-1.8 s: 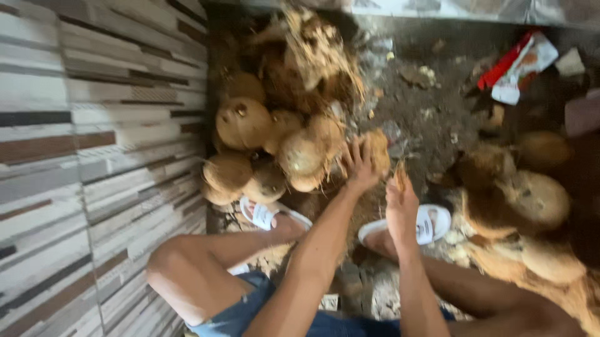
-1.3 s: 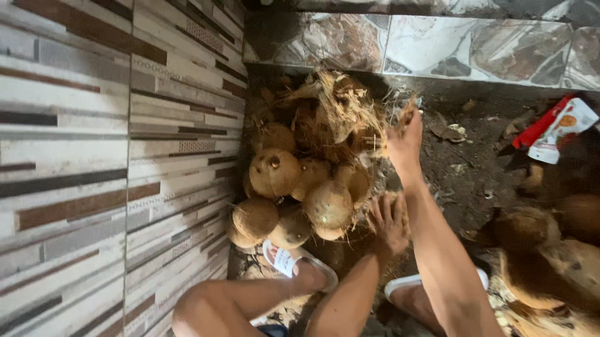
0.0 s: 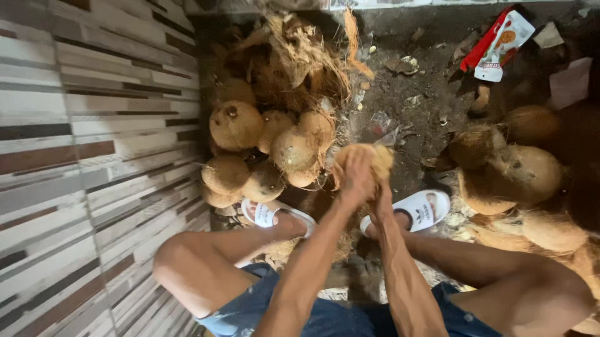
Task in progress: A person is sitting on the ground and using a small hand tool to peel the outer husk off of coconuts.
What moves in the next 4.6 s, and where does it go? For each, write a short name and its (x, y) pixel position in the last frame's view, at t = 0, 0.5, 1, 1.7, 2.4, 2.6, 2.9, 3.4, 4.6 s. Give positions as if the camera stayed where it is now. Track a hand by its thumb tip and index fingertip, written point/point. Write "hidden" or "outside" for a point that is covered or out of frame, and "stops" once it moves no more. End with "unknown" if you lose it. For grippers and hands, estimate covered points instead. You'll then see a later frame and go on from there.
partly husked brown coconut: (362, 167) (394, 243) (340, 279) (340, 325) (346, 320) (345, 313) (345, 313) (346, 310) (348, 290)
left hand: (379, 177)/(372, 151) (384, 309)/(368, 282) (296, 254)/(324, 243) (318, 281)/(339, 272) (323, 271)/(343, 265) (323, 272)/(342, 265) (324, 272)/(345, 266) (323, 275)/(338, 268) (336, 262)/(345, 249)
right hand: (376, 170)/(372, 167) (429, 259)/(385, 197) (367, 268)/(366, 235) (354, 334)/(342, 310) outside/(350, 301) (365, 312)/(359, 305) (384, 283)/(378, 297) (397, 264)/(383, 269) (379, 263)/(381, 273)

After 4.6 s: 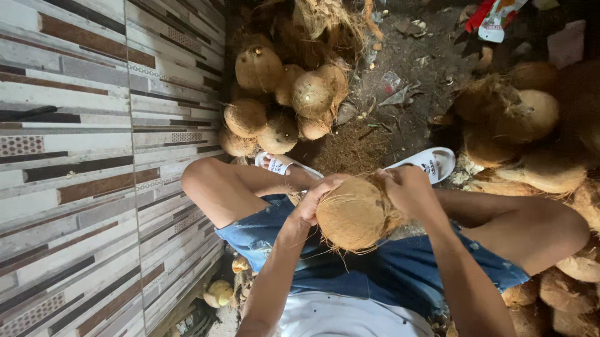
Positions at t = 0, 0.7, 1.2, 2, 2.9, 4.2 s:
partly husked brown coconut: (353, 213) (359, 218) (359, 215) (354, 200) (354, 196) (355, 183)
left hand: (343, 184)/(352, 180) (342, 184)/(346, 194) (339, 179)/(347, 186) (312, 179)/(322, 183) (331, 172)/(347, 174) (329, 162)/(356, 161)
right hand: (384, 182)/(385, 196) (382, 154)/(385, 185) (394, 161)/(379, 175) (379, 169)/(390, 184) (373, 178)/(393, 193) (403, 138)/(401, 167)

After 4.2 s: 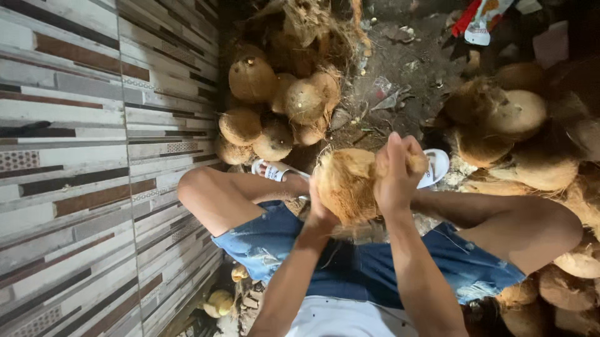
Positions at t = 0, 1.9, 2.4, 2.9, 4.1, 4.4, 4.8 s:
partly husked brown coconut: (349, 185) hidden hidden hidden (347, 188) (347, 185) (345, 203)
small tuft of coconut husk: (414, 164) outside (338, 14) (342, 10) stops
right hand: (394, 140)/(392, 169) (337, 22)/outside (323, 43)/(339, 22) (334, 73)/(341, 55) (374, 174)/(364, 173) (368, 170)/(373, 151) (378, 183)/(370, 169)

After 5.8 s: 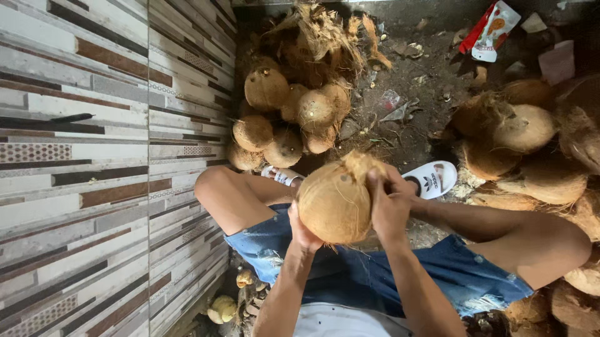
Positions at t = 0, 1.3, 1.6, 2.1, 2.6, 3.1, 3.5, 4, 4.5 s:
partly husked brown coconut: (337, 202) (356, 211) (358, 212) (362, 216) (364, 218) (361, 218) (362, 213) (366, 208) (364, 204)
left hand: (291, 195)/(327, 181) (362, 219)/(356, 180) (364, 214)/(360, 187) (362, 207)/(344, 190) (376, 221)/(366, 197) (373, 209)/(361, 177) (370, 210)/(363, 186) (350, 216)/(353, 172) (338, 191)/(343, 176)
right hand: (364, 173)/(361, 170) (369, 189)/(362, 189) (366, 203)/(364, 178) (370, 182)/(374, 199) (354, 191)/(363, 194) (362, 173)/(379, 200) (359, 176)/(371, 186) (390, 181)/(391, 197) (402, 193)/(401, 182)

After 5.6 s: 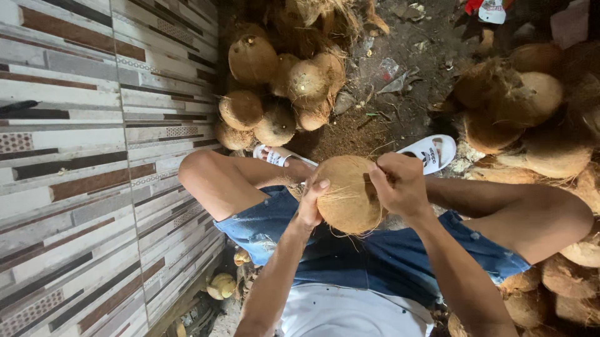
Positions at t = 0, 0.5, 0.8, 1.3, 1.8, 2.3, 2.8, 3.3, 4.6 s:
partly husked brown coconut: (349, 194) (346, 199) (348, 191) (354, 147) (356, 131) (355, 104) (359, 107) (354, 104) (359, 108)
left hand: (331, 184)/(329, 162) (329, 188)/(326, 165) (330, 180)/(333, 159) (337, 137)/(333, 131) (345, 112)/(341, 128) (363, 113)/(335, 93) (364, 121)/(361, 90) (360, 122)/(357, 92) (369, 87)/(352, 89)
right hand: (371, 167)/(388, 194) (361, 182)/(378, 199) (381, 154)/(382, 171) (377, 119)/(388, 120) (382, 119)/(382, 123) (369, 100)/(370, 100) (363, 102)/(378, 113) (370, 81)/(370, 102) (371, 117)/(376, 124)

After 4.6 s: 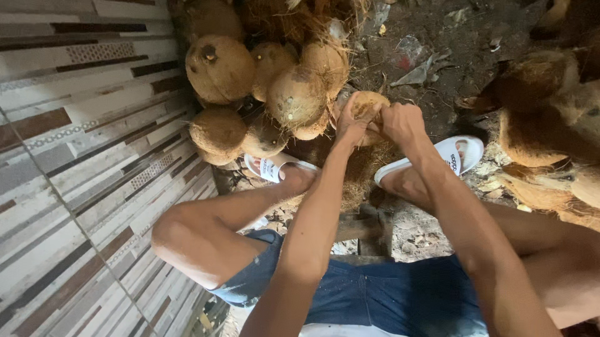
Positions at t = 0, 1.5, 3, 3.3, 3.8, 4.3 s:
partly husked brown coconut: (367, 116) (371, 115) (375, 119) (381, 105) (382, 98) (388, 97)
left hand: (381, 103)/(357, 91) (383, 108)/(362, 88) (403, 113)/(377, 81) (386, 119)/(366, 88) (392, 97)/(361, 82) (400, 93)/(372, 77)
right hand: (382, 122)/(388, 128) (379, 122)/(395, 121) (394, 119)/(398, 139) (402, 107)/(407, 129) (403, 91)/(413, 121) (418, 88)/(412, 115)

